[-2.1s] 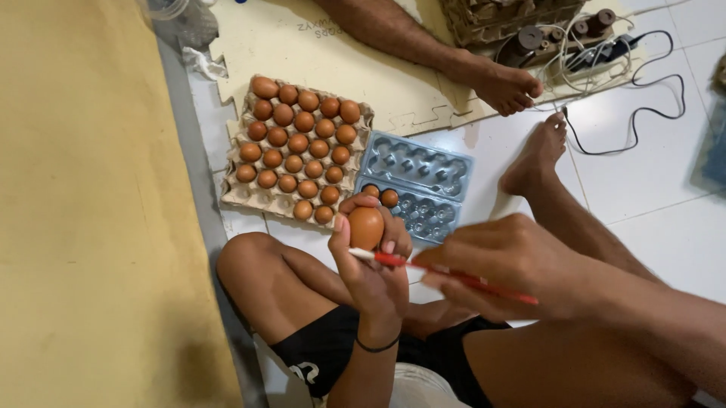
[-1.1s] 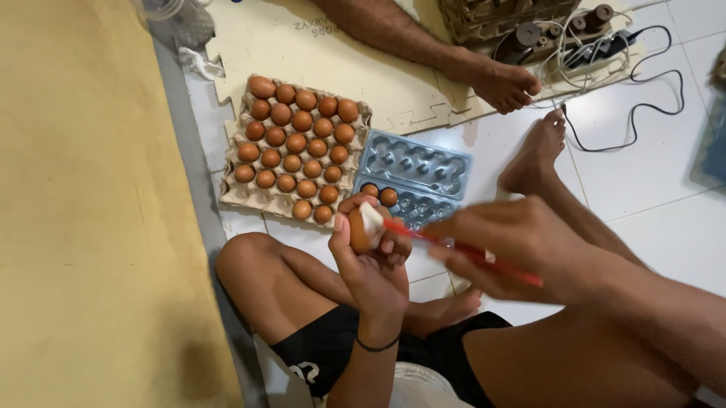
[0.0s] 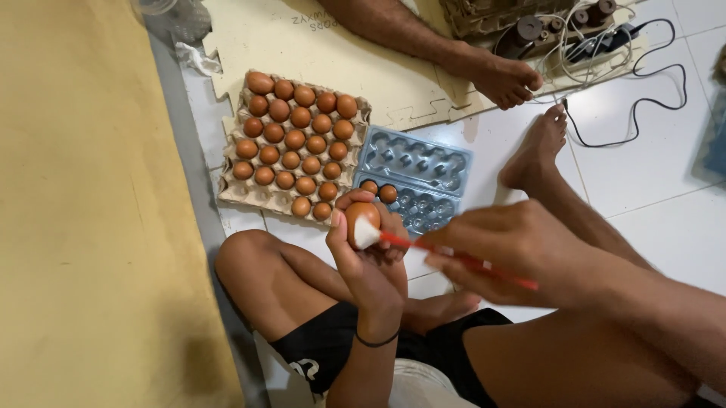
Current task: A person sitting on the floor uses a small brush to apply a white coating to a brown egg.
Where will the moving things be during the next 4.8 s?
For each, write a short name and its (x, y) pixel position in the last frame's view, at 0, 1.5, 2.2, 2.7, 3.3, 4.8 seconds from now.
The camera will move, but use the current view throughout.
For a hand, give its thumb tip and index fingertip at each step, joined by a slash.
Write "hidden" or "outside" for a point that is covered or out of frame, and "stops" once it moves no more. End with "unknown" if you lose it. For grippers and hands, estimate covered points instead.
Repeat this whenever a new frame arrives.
brown egg: (362, 223) (364, 222) (369, 218) stops
left hand: (337, 213)/(366, 200) (339, 212)/(370, 200) (345, 207)/(375, 197) (347, 205)/(377, 195) stops

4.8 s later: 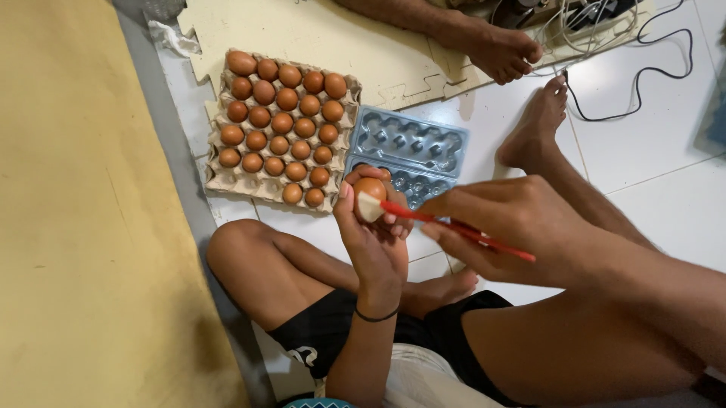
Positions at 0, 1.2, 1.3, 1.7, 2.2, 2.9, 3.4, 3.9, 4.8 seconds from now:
brown egg: (370, 198) (367, 197) (366, 197) (366, 199) (364, 200) (364, 223) (374, 222) (360, 212) (360, 215)
red brush with white bristles: (447, 228) (453, 229) (448, 248) (457, 219) (465, 237) (498, 242) (478, 281) (471, 241) (464, 238)
left hand: (345, 185)/(378, 177) (339, 184)/(371, 173) (341, 182)/(373, 174) (341, 183)/(376, 174) (337, 187)/(372, 176) (335, 209)/(372, 191) (349, 206)/(382, 196) (327, 201)/(371, 188) (325, 209)/(365, 195)
right hand: (435, 242)/(430, 231) (442, 234)/(435, 220) (441, 248)/(436, 240) (443, 232)/(436, 217) (454, 246)/(438, 235) (447, 245)/(423, 223) (441, 277)/(408, 266) (425, 247)/(399, 228) (428, 242)/(410, 228)

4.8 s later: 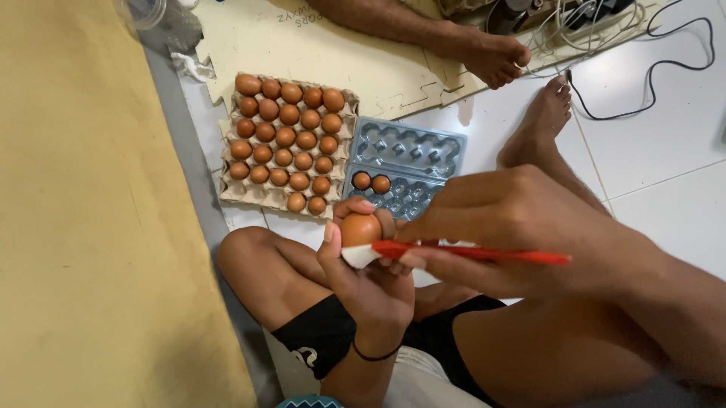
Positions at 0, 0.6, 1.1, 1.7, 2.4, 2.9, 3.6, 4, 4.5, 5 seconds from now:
brown egg: (361, 232) (371, 235) (379, 228) (413, 215) (402, 218) (398, 220) (400, 217) (405, 216) stops
red brush with white bristles: (456, 254) (469, 280) (467, 262) (477, 267) (474, 253) (466, 263) (458, 258) (457, 243) (463, 247) (463, 245)
left hand: (328, 227)/(365, 213) (344, 223)/(377, 212) (353, 220)/(384, 206) (390, 202)/(420, 197) (375, 209)/(408, 202) (374, 209)/(408, 201) (380, 201)/(408, 198) (382, 201)/(412, 196) (388, 201)/(418, 195) (388, 201)/(419, 196)
right hand: (421, 259)/(404, 245) (428, 278)/(444, 275) (435, 266)/(436, 257) (447, 277)/(449, 264) (436, 264)/(427, 247) (437, 269)/(427, 253) (434, 266)/(420, 245) (434, 256)/(424, 238) (440, 260)/(431, 243) (441, 255)/(435, 240)

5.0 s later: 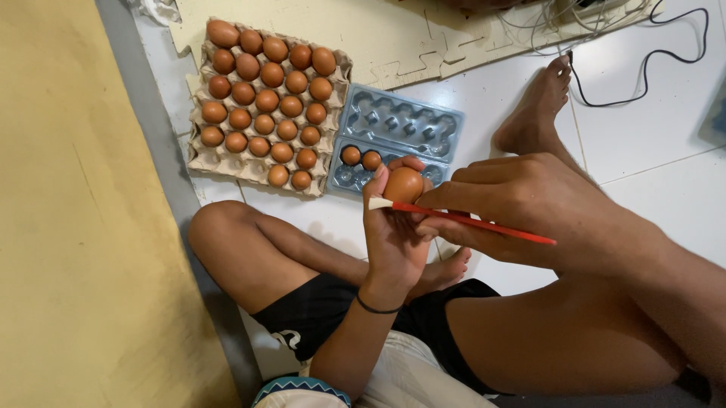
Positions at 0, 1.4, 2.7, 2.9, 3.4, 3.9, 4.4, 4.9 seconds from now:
brown egg: (404, 187) (402, 187) (387, 195) (386, 196) (361, 206) (341, 221) (297, 250) (285, 265)
red brush with white bristles: (462, 221) (465, 206) (486, 215) (485, 237) (474, 225) (452, 240) (408, 308) (381, 301)
left hand: (381, 171)/(415, 167) (381, 169)/(410, 165) (364, 179)/(399, 171) (360, 182)/(394, 172) (337, 191)/(369, 174) (312, 207)/(346, 189) (262, 240)/(293, 214) (250, 255)/(285, 237)
right hand: (438, 231)/(432, 216) (438, 221)/(429, 198) (447, 223)/(437, 206) (451, 240)/(437, 224) (437, 229)/(424, 218) (418, 247)/(400, 235) (385, 298)/(366, 287) (363, 305)/(339, 294)

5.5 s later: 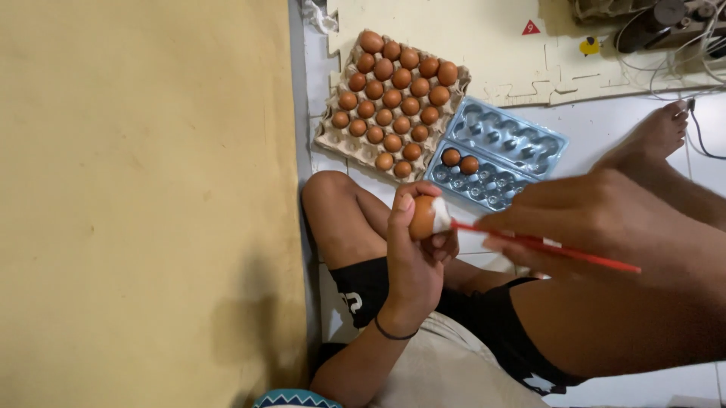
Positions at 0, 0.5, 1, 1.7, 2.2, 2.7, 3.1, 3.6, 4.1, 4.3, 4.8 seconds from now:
brown egg: (427, 216) (423, 199) (428, 190) (433, 197) (429, 203) (427, 197) (423, 201) (430, 201) (435, 194) stops
red brush with white bristles: (535, 244) (536, 222) (522, 231) (536, 223) (545, 229) (523, 250) (527, 229) (526, 238) (528, 243) (524, 253) (534, 230)
left hand: (405, 199)/(431, 193) (398, 182)/(425, 174) (403, 177)/(431, 168) (410, 184)/(435, 172) (409, 188)/(434, 176) (402, 183)/(432, 175) (398, 186)/(426, 176) (406, 188)/(434, 179) (414, 178)/(442, 172) stops
right hand: (508, 243)/(493, 226) (499, 232)/(487, 213) (490, 226)/(480, 214) (501, 227)/(491, 210) (511, 238)/(496, 213) (494, 252)/(487, 232) (495, 237)/(488, 221) (500, 248)/(490, 231) (498, 243)/(496, 232) (496, 253)/(486, 240) (501, 232)/(500, 221)

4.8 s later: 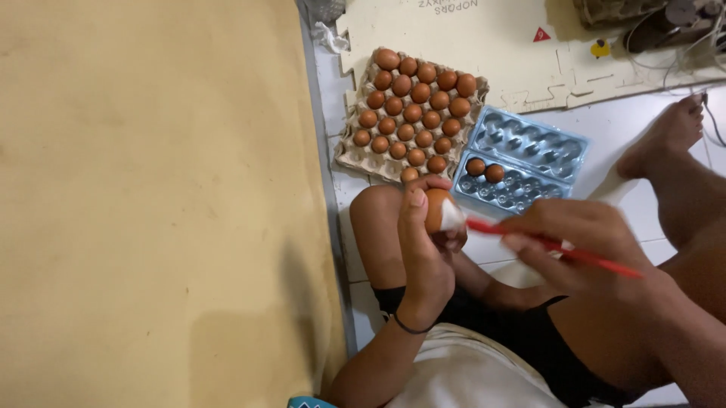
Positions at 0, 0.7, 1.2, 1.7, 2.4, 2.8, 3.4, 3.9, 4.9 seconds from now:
brown egg: (439, 211) (454, 218) (489, 209) (490, 202) (439, 222) (397, 242) (417, 286) (429, 300) (429, 300)
red brush with white bristles: (541, 241) (569, 252) (597, 264) (578, 264) (524, 259) (483, 256) (516, 350) (513, 359) (515, 337)
left hand: (415, 197)/(446, 188) (435, 202)/(465, 196) (475, 195)/(500, 188) (474, 189)/(500, 181) (418, 209)/(445, 201) (372, 233)/(401, 221) (393, 276)/(428, 262) (411, 288)/(440, 278) (408, 286)/(440, 278)
right hand: (509, 246)/(507, 234) (534, 254)/(535, 242) (564, 257)/(561, 246) (547, 253)/(543, 244) (501, 250)/(494, 250) (457, 269)/(454, 265) (487, 335)/(486, 330) stops

